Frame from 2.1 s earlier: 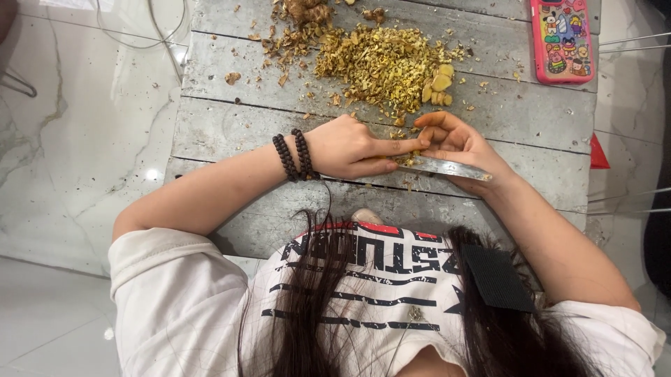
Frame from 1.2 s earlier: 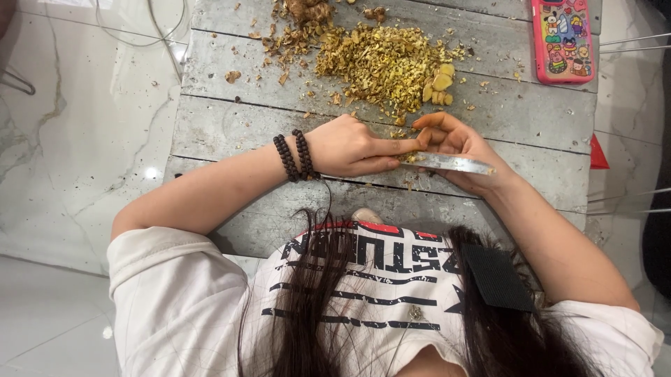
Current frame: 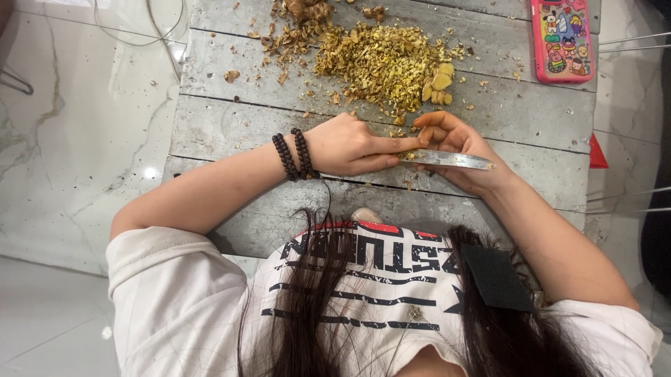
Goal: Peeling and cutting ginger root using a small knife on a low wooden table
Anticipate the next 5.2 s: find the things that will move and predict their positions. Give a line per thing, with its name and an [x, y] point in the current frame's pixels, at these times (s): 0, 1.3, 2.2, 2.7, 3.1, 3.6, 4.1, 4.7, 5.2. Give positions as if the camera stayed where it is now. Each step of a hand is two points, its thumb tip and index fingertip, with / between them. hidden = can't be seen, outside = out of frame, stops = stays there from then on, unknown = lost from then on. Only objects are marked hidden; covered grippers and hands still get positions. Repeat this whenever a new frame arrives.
small knife with yellow handle: [420, 156] [419, 165] [417, 167] [417, 166] [419, 163] [422, 153] [397, 112] [332, 128] [332, 128]
left hand: [391, 159]/[421, 140] [393, 163]/[424, 142] [393, 164]/[424, 141] [393, 164]/[425, 140] [392, 164]/[424, 144] [392, 155]/[421, 132] [390, 118]/[404, 83] [437, 129]/[450, 69] outside
right hand: [432, 158]/[422, 122] [428, 155]/[418, 122] [428, 155]/[422, 120] [428, 154]/[420, 123] [429, 156]/[419, 123] [425, 154]/[424, 124] [442, 137]/[436, 166] [491, 87]/[447, 75] [599, 208]/[599, 228]

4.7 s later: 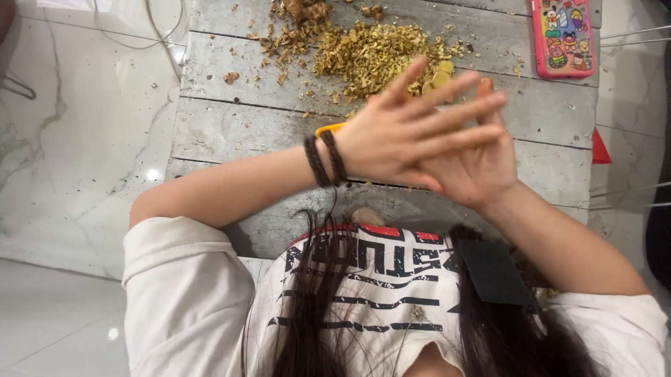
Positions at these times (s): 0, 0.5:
left hand: [437, 128]/[449, 66] outside
right hand: [491, 84]/[446, 73] [606, 203]/[606, 224]

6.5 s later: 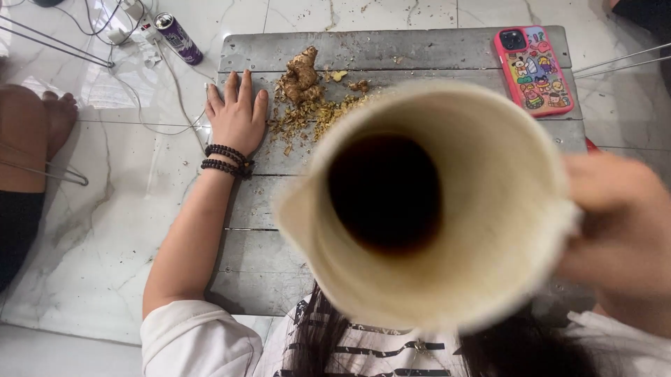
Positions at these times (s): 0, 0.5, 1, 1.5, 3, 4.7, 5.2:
white pitcher with pink base: [425, 204] [259, 20] [214, 44] [102, 82] [130, 268] [72, 338] [72, 338]
left hand: [265, 95]/[246, 72] [248, 91]/[231, 68] [259, 105]/[139, 45] [181, 128]/[32, 128] [179, 246]/[118, 294] [247, 169]/[241, 138] [275, 173]/[281, 152]
right hand: [611, 267]/[580, 213] [281, 16]/[280, 8] [259, 53]/[245, 28] [266, 115]/[240, 75] [499, 363]/[518, 355] unknown

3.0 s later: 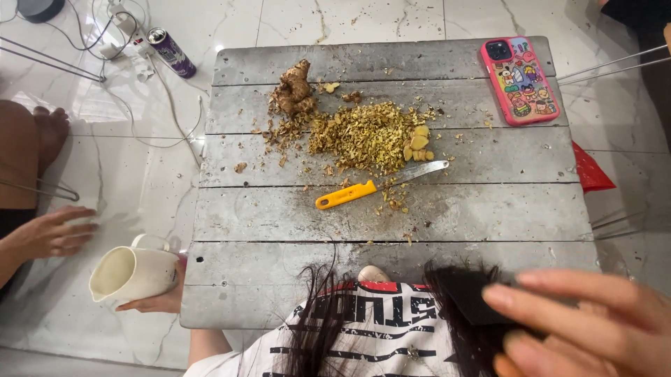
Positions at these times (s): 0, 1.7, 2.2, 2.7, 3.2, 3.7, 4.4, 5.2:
small knife with yellow handle: [381, 184] [381, 184] [381, 184] [381, 184] [381, 184] [381, 191] [373, 144] [343, 161]
white pitcher with pink base: [136, 273] [85, 326] [85, 326] [85, 326] [85, 326] [85, 326] [85, 326] hidden
left hand: [184, 253]/[124, 299] [250, 175]/[245, 146] [277, 179]/[283, 159] [290, 185]/[296, 165] [288, 184]/[295, 160] [356, 207]/[360, 173] [326, 166]/[325, 129] [333, 169]/[344, 155]

